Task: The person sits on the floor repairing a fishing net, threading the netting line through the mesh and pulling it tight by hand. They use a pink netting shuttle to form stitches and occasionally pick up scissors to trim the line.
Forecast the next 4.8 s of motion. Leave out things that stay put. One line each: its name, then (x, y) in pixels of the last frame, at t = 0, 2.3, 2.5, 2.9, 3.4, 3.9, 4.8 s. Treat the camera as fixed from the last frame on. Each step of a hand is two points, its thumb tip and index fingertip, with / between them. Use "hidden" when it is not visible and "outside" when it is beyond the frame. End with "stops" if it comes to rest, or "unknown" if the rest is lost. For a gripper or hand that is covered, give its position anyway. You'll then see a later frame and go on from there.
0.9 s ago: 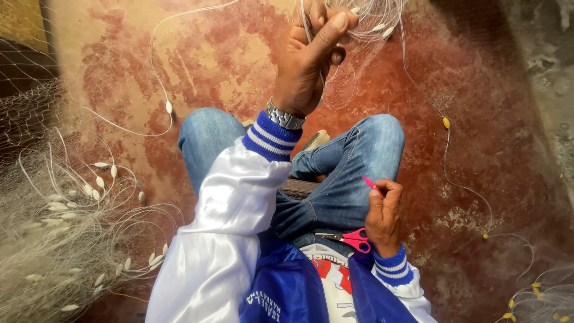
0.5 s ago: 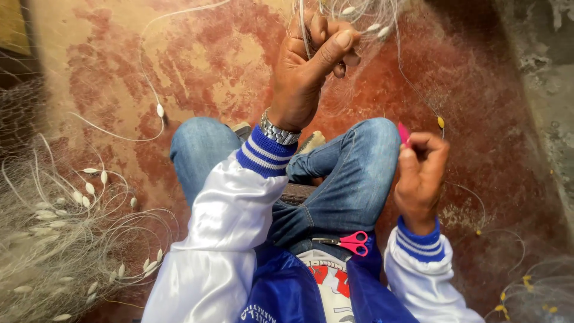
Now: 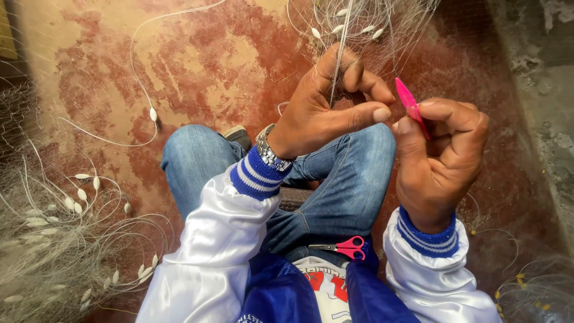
pink netting shuttle: (410, 103) hidden (429, 137) (422, 121) (431, 103) (410, 114) (397, 112)
clear fishing net with white float line: (363, 36) (389, 37) (392, 34) (392, 29) (367, 29) (360, 32) (360, 31)
left hand: (381, 113)/(348, 90) (357, 92)/(324, 74) (356, 99)/(322, 81) (356, 96)/(324, 86) (339, 90)/(321, 92) (341, 96)/(311, 89) (344, 96)/(311, 88)
right hand: (406, 120)/(429, 113) (500, 141)/(503, 162) (401, 139)/(421, 105) (399, 106)/(399, 107) (399, 95)/(398, 93) (389, 96)/(392, 90) (377, 99)/(381, 94)

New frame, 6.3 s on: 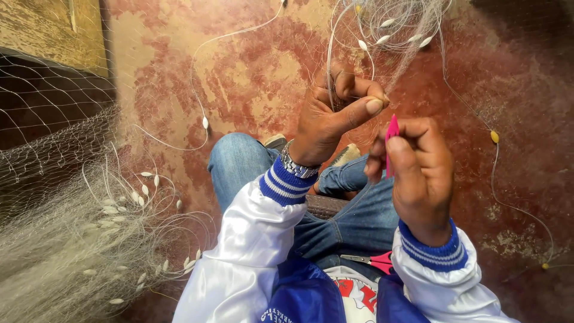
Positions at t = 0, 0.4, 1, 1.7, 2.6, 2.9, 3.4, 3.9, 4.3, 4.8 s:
pink netting shuttle: (392, 136) (488, 165) (488, 221) (368, 248) (392, 109) (386, 119) (358, 188) (397, 163) (403, 146) (407, 120)
clear fishing net with white float line: (387, 47) (385, 49) (392, 54) (396, 52) (375, 56) (379, 58) (379, 59) stops
left hand: (378, 104)/(341, 96) (379, 107)/(346, 98) (376, 102)/(338, 98) (384, 112)/(349, 99) (365, 92)/(346, 107) (380, 107)/(355, 112) (384, 108)/(356, 115) (378, 107)/(353, 111) (390, 118)/(353, 106) (385, 117)/(355, 110)
right hand: (396, 139)/(389, 137) (473, 176)/(542, 130) (471, 211)/(473, 189) (347, 236)/(335, 224) (399, 113)/(401, 93) (391, 129)/(406, 103) (359, 209)/(344, 203) (407, 164)/(399, 153) (412, 144)/(405, 138) (419, 126)/(413, 116)

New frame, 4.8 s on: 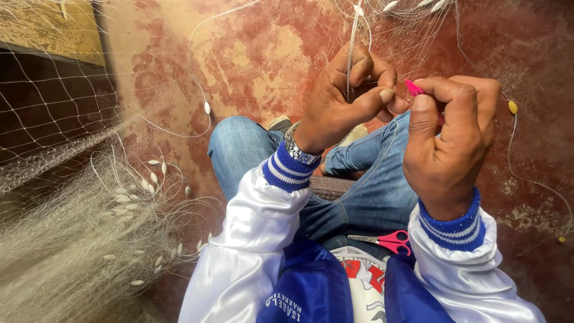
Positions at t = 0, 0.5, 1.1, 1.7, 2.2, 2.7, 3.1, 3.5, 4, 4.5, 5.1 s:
pink netting shuttle: (416, 91) (425, 89) (431, 148) (402, 210) (430, 223) (408, 237) (402, 243) (437, 80) (471, 121) (501, 157) (456, 129)
clear fishing net with white float line: (386, 25) (391, 26) (381, 26) (395, 29) (393, 26) (391, 23) (394, 25) (398, 22) (419, 18) (458, 2) outside
left hand: (391, 89)/(357, 83) (395, 95)/(366, 88) (374, 63)/(348, 68) (383, 77)/(357, 73) (388, 85)/(350, 79) (384, 75)/(350, 72) (389, 77)/(350, 75) (383, 77)/(347, 69) (363, 57)/(346, 55) (429, 41)/(448, 37) (368, 44)/(392, 49)
right hand: (429, 97)/(423, 86) (409, 111)/(408, 97) (417, 155)/(416, 139) (382, 216)/(380, 171) (401, 227)/(414, 173) (385, 243)/(384, 197) (394, 247)/(364, 219) (417, 89)/(418, 48) (448, 123)/(442, 115) (477, 157)/(478, 143) (441, 136)/(442, 117)

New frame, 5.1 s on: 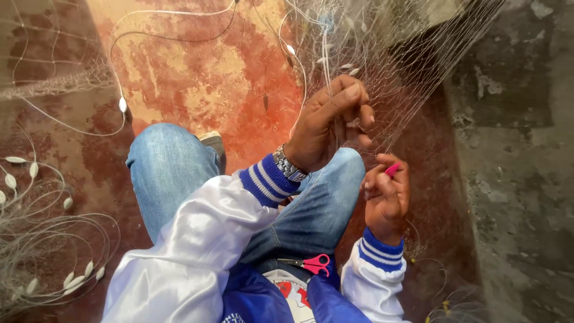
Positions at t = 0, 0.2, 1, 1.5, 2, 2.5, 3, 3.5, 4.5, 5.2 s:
pink netting shuttle: (392, 170) (407, 149) (404, 102) (282, 254) (372, 126) (381, 124) (403, 164) (400, 175) (491, 229) (419, 141)
clear fishing net with white float line: (381, 63) (364, 50) (368, 56) (359, 52) (359, 57) (362, 60) (361, 62) (358, 63) (363, 67) (356, 65)
left hand: (356, 88)/(368, 97) (348, 88)/(359, 95) (367, 109)/(372, 112) (360, 101)/(366, 102) (358, 98)/(370, 98) (362, 102)/(374, 100) (367, 111)/(376, 103) (353, 123)/(368, 99) (354, 130)/(371, 109) (366, 105)/(363, 108)
right hand: (382, 173)/(382, 158) (411, 145)/(410, 127) (409, 113)/(422, 89) (298, 250)/(281, 235) (380, 133)/(379, 125) (387, 136)/(391, 132) (398, 163)/(386, 139) (389, 170)/(384, 153) (464, 222)/(455, 199) (413, 152)/(422, 131)

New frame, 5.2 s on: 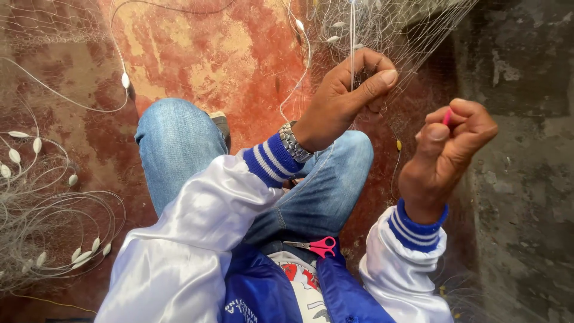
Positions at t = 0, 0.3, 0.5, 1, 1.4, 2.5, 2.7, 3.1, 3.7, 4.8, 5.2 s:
pink netting shuttle: (448, 118) (409, 104) (403, 98) (471, 128) (495, 166) (448, 239) (401, 229) (405, 174) (405, 169) (414, 129) (404, 138)
clear fishing net with white float line: (384, 31) (384, 32) (386, 30) (390, 36) (386, 33) (386, 36) (388, 37) (371, 24) (382, 31) (393, 49) (398, 55)
left hand: (392, 77)/(387, 81) (394, 79)/(393, 83) (394, 79)/(394, 84) (401, 92)/(401, 95) (391, 81)/(390, 85) (385, 100)/(393, 84) (390, 102)/(395, 85) (365, 51)/(378, 36) (359, 48)/(369, 42) (377, 107)/(382, 97) (398, 131)/(389, 108)
right hand: (442, 130)/(450, 109) (404, 108)/(410, 94) (410, 113)/(424, 92) (483, 139)/(485, 124) (473, 155)/(475, 142) (418, 221)/(408, 217) (387, 215)/(374, 218) (390, 172)/(380, 172) (391, 167)/(381, 165) (419, 135)/(424, 123) (402, 134)/(404, 122)

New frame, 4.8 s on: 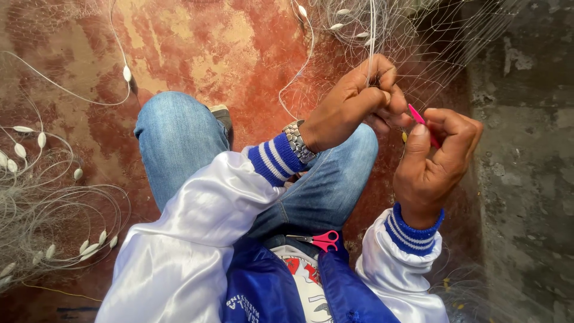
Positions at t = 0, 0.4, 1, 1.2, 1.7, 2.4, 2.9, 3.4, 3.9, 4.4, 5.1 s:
pink netting shuttle: (421, 122) (410, 132) (434, 111) (430, 99) (464, 144) (449, 158) (486, 183) (437, 168) (404, 129) (405, 117) (519, 193)
left hand: (382, 99)/(386, 88) (404, 124)/(394, 100) (400, 77)/(374, 79) (403, 84)/(379, 83) (405, 90)/(380, 87) (402, 111)/(378, 90) (403, 110)/(379, 90) (409, 112)/(382, 92) (403, 89)/(379, 88) (404, 90)/(380, 88) (405, 109)/(383, 97)
right hand: (426, 128)/(430, 116) (407, 128)/(409, 116) (436, 116)/(438, 104) (430, 103)/(436, 91) (457, 144)/(449, 132) (430, 151)/(419, 150) (454, 176)/(441, 162) (409, 163)/(398, 158) (407, 129)/(410, 120) (410, 127)/(411, 120) (528, 194)/(524, 182)

